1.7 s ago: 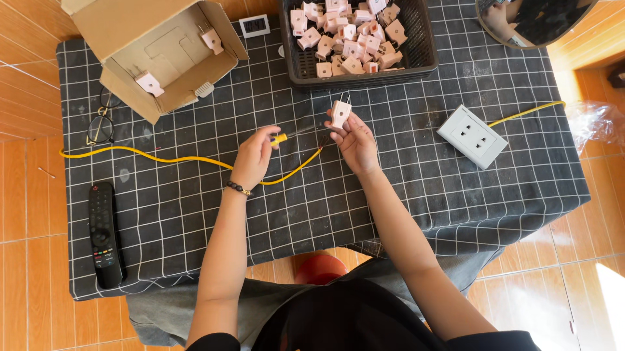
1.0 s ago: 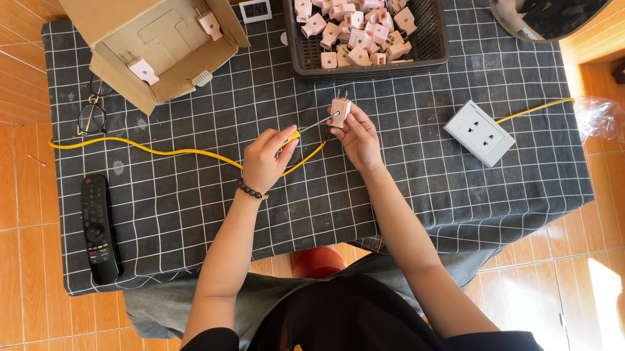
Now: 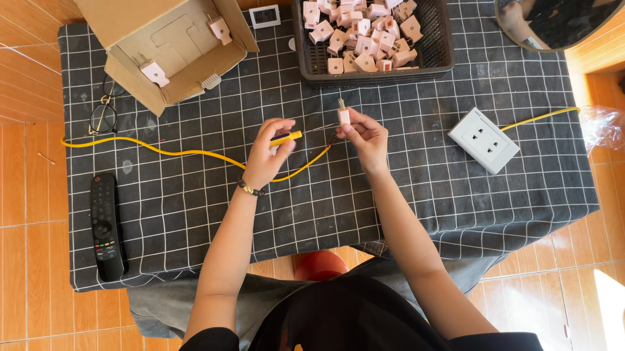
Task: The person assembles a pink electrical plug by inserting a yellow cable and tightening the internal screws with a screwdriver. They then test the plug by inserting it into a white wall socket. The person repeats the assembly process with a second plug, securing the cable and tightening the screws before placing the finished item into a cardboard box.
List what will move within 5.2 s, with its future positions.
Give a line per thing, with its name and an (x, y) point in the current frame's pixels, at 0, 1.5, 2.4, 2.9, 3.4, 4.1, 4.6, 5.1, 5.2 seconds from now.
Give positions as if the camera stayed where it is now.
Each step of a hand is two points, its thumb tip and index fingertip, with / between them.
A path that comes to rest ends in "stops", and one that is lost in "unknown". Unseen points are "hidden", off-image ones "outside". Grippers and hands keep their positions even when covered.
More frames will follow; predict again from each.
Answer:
left hand: (292, 139)/(293, 125) (291, 134)/(297, 136) (293, 141)/(292, 133) (295, 140)/(300, 136) (293, 142)/(304, 141) (288, 134)/(290, 128) (286, 132)/(288, 121) (290, 131)/(294, 128) (291, 137)/(293, 122)
right hand: (341, 125)/(345, 107) (345, 118)/(347, 102) (352, 117)/(339, 107) (346, 121)/(337, 109) (341, 124)/(342, 108) (335, 128)/(340, 109) stops

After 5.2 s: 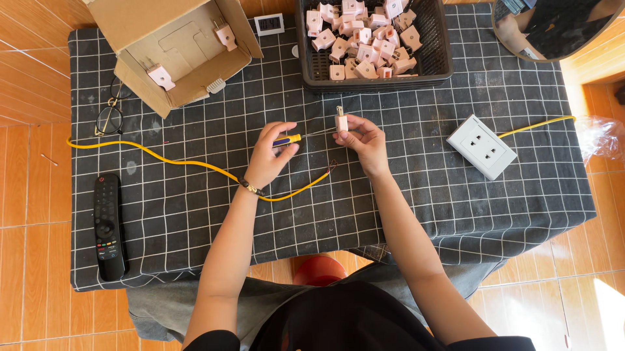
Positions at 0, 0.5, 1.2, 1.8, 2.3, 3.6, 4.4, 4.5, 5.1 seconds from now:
yellow-handled screwdriver: (295, 138) (293, 140) (259, 132) (291, 131) (257, 141) (267, 147) (271, 143) (274, 142) (291, 136)
pink plug cover half: (344, 123) (349, 126) (346, 127) (347, 126) (349, 125) (378, 125) stops
left hand: (294, 140)/(296, 126) (295, 139)/(295, 135) (257, 126)/(258, 129) (287, 139)/(292, 129) (253, 133)/(259, 138) (259, 132)/(261, 145) (259, 129)/(265, 139) (260, 129)/(268, 138) (280, 134)/(285, 132)
right hand: (337, 131)/(342, 113) (337, 132)/(349, 108) (336, 132)/(348, 112) (336, 132)/(349, 112) (339, 130)/(352, 110) (334, 132)/(330, 109) (341, 127)/(343, 128) (339, 130)/(344, 131) (354, 126)/(353, 110)

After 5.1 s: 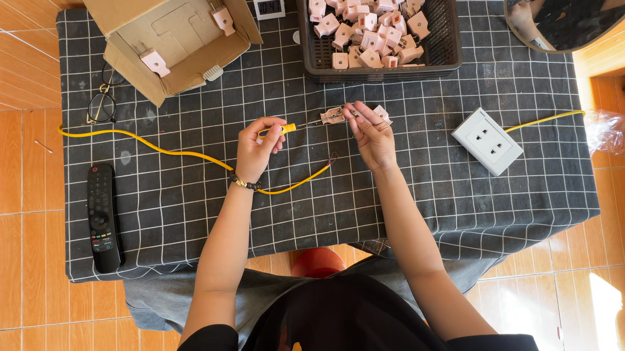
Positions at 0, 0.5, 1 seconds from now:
yellow-handled screwdriver: (290, 128) (307, 136) (314, 156)
small metal plug pin: (353, 115) (336, 128) (322, 150)
left hand: (279, 125)/(285, 123) (304, 144)/(293, 138) (318, 156)/(321, 144)
right hand: (357, 117)/(355, 101) (336, 128)/(330, 121) (323, 144)/(321, 143)

